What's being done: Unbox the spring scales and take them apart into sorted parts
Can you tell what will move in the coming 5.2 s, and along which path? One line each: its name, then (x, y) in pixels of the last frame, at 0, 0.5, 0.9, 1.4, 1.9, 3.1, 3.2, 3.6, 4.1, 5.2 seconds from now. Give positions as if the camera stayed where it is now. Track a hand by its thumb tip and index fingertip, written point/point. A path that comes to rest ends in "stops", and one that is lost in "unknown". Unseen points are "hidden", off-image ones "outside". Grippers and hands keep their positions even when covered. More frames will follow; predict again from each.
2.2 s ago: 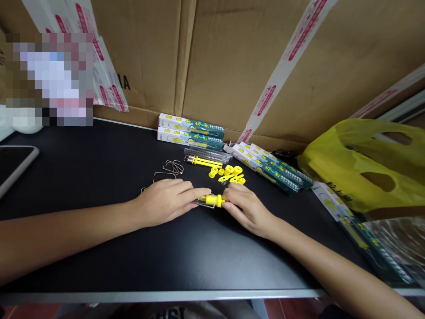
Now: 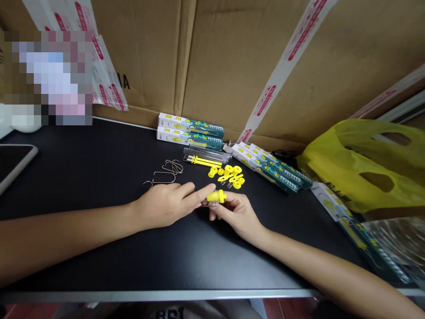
yellow scale rod with spring: (178, 202) (172, 196) (172, 197) (173, 203) (174, 212) (164, 208) stops
clear plastic scale tube: (199, 200) (196, 194) (197, 196) (197, 206) (198, 216) (189, 209) (189, 209) (190, 207) (189, 209) (187, 210)
yellow end cap: (215, 197) (211, 191) (212, 193) (213, 209) (215, 219) (203, 208) (203, 207) (205, 205) (205, 207) (201, 206)
U-shaped wire handle: (213, 206) (212, 200) (210, 203) (209, 220) (216, 230) (210, 221) stops
metal wire hook: (147, 183) (145, 186) (144, 186) (146, 186) (147, 193) (140, 194) (140, 194) (139, 196) (140, 194) (132, 198)
left hand: (195, 203)/(212, 188) (189, 196)/(209, 181) (190, 198)/(210, 184) (201, 211)/(201, 199) (206, 220)/(199, 213) (198, 212)/(188, 206) (198, 212)/(188, 207) (198, 209)/(191, 206) (199, 214)/(189, 209) (195, 213)/(186, 212)
right hand: (210, 204)/(205, 208) (207, 206)/(205, 210) (208, 211)/(204, 209) (215, 210)/(207, 206) (217, 213)/(206, 214) (207, 206)/(198, 205) (207, 204)/(198, 204) (206, 200)/(199, 201) (208, 204)/(202, 205) (205, 201)/(199, 201)

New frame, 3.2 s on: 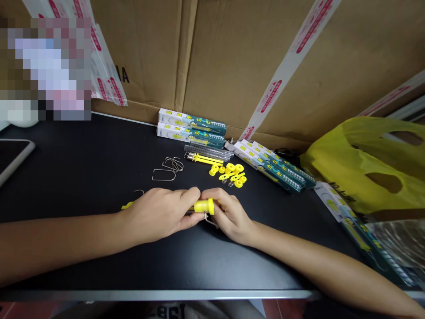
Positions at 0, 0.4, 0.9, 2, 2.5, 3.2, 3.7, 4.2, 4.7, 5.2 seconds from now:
yellow scale rod with spring: (163, 207) (163, 207) (164, 208) (163, 209) (154, 203) (157, 203) (157, 202) (158, 202) (157, 197) (156, 198)
clear plastic scale tube: (189, 208) (190, 206) (189, 207) (187, 208) (185, 199) (189, 206) (189, 206) (191, 207) (193, 199) (192, 200)
yellow end cap: (204, 206) (205, 203) (206, 206) (202, 204) (199, 195) (201, 207) (200, 207) (203, 208) (212, 197) (235, 165)
U-shaped wire handle: (211, 222) (212, 217) (212, 220) (211, 218) (207, 213) (177, 170) (168, 173) stops
metal wire hook: (139, 192) (138, 194) (139, 192) (130, 196) (130, 193) (134, 188) stops
left hand: (198, 211)/(188, 206) (198, 208)/(191, 205) (199, 213)/(189, 208) (195, 212)/(186, 211) (194, 204)/(187, 201) (190, 208)/(192, 203) (192, 210)/(192, 203) (193, 210)/(195, 204) (191, 203)/(193, 197) (190, 202)/(193, 195)
right hand: (208, 203)/(198, 203) (207, 199)/(199, 199) (209, 203)/(203, 205) (206, 200)/(199, 199) (203, 198)/(200, 200) (183, 169)/(175, 166) (194, 170)/(187, 171) (206, 215)/(205, 205) (214, 203)/(215, 198) (240, 172)/(241, 161)

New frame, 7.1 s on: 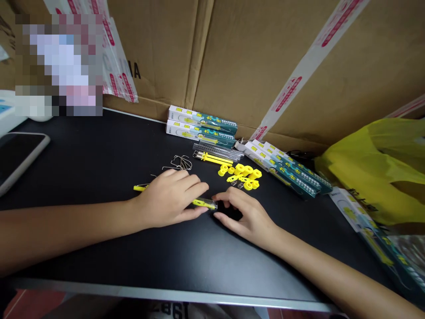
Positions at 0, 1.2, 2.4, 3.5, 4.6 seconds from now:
yellow scale rod with spring: (169, 196) (178, 192) (176, 191) (178, 193) (188, 198)
clear plastic scale tube: (199, 203) (211, 198) (212, 198) (213, 201) (234, 195)
flat yellow connector piece: (203, 204) (216, 199) (218, 199) (218, 203) (238, 194)
left hand: (204, 204)/(204, 189) (201, 200)/(199, 192) (199, 198)/(200, 192) (198, 200)/(201, 195) (203, 203)/(201, 197)
right hand: (219, 214)/(214, 201) (223, 206)/(217, 196) (246, 181)/(240, 177) (221, 216)/(219, 200) (253, 190)/(254, 197)

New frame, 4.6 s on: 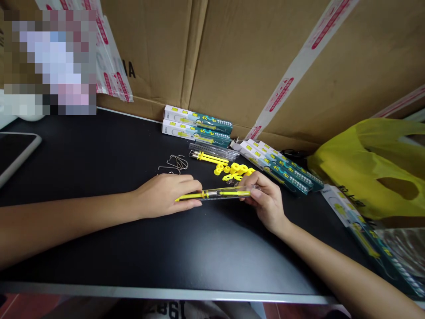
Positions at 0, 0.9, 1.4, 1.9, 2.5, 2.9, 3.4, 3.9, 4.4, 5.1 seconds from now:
yellow scale rod with spring: (184, 198) (187, 199) (192, 196) (191, 197) (189, 197) (190, 197) (193, 191) (190, 200) (179, 206) (179, 208)
clear plastic scale tube: (229, 193) (261, 181) (281, 182) (282, 150) (214, 140) (214, 147) stops
flat yellow connector piece: (234, 193) (249, 184) (245, 194) (226, 214) (220, 213) (220, 213) (228, 204) (228, 201) (217, 208) (215, 211)
left hand: (199, 202)/(197, 196) (196, 199)/(196, 198) (194, 198)/(193, 200) (193, 198)/(192, 200) (192, 197)/(195, 196) (192, 197)/(193, 198) (193, 191)/(192, 192) (199, 208)/(204, 191) (205, 213)/(202, 209) (205, 215)/(202, 210)
right hand: (248, 189)/(249, 195) (299, 167)/(297, 172) (317, 161)/(313, 171) (323, 141)/(316, 151) (233, 146)/(237, 141) (234, 145)/(233, 142) (219, 201)/(225, 201) (222, 205)/(223, 208) (215, 213)/(206, 207) (213, 214)/(217, 225)

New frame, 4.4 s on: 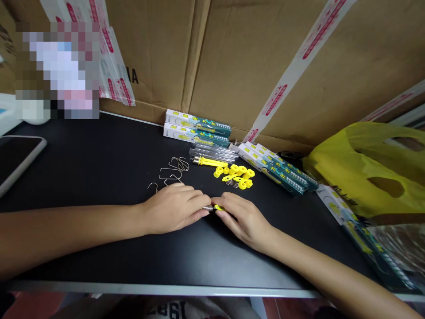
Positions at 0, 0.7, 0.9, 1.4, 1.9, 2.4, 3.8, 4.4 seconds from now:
yellow scale rod with spring: (183, 206) (182, 208) (181, 208) (182, 207) (182, 208) (181, 208) (185, 210) (204, 193)
flat yellow connector piece: (218, 207) (217, 210) (215, 210) (217, 219) (220, 222) (233, 187) hidden hidden
metal wire hook: (153, 187) (155, 184) (157, 183) (152, 188) (151, 188) (151, 188) (155, 192) (178, 182)
left hand: (208, 212)/(204, 209) (208, 214)/(204, 209) (207, 215)/(203, 212) (204, 212)/(200, 215) (198, 209)/(201, 214) (200, 209)/(202, 214) (202, 210)/(208, 211) (206, 208)/(210, 191)
right hand: (217, 212)/(208, 206) (215, 212)/(219, 224) (213, 214)/(215, 226) (214, 215)/(219, 239) (216, 213)/(224, 244) (235, 188)/(242, 208) (212, 218)/(215, 222) (232, 199)/(228, 202)

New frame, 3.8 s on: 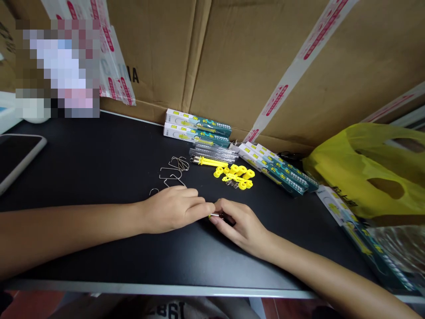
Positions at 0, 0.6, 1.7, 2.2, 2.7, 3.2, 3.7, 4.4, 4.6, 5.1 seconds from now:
yellow scale rod with spring: (185, 210) (204, 193) (197, 215) (198, 205) (202, 209) (204, 217) (205, 213) (200, 213) (203, 216) (203, 208)
metal wire hook: (154, 191) (178, 182) (212, 212) (224, 206) (226, 207) (220, 211) (213, 217) (218, 208) (217, 211) (215, 200)
left hand: (202, 210)/(207, 211) (206, 208)/(210, 191) (206, 227)/(209, 209) (204, 207)/(201, 208) (203, 210)/(198, 210) (207, 218)/(202, 216) (204, 214)/(222, 202) (201, 213)/(222, 196) (202, 215)/(218, 201) (199, 207)/(213, 193)
right hand: (212, 218)/(215, 222) (231, 199)/(228, 202) (212, 223)/(205, 204) (220, 213)/(225, 207) (227, 215)/(230, 205) (219, 207)/(222, 217) (210, 230)/(216, 230) (208, 225)/(209, 236) (207, 227)/(208, 237) (203, 212)/(205, 228)

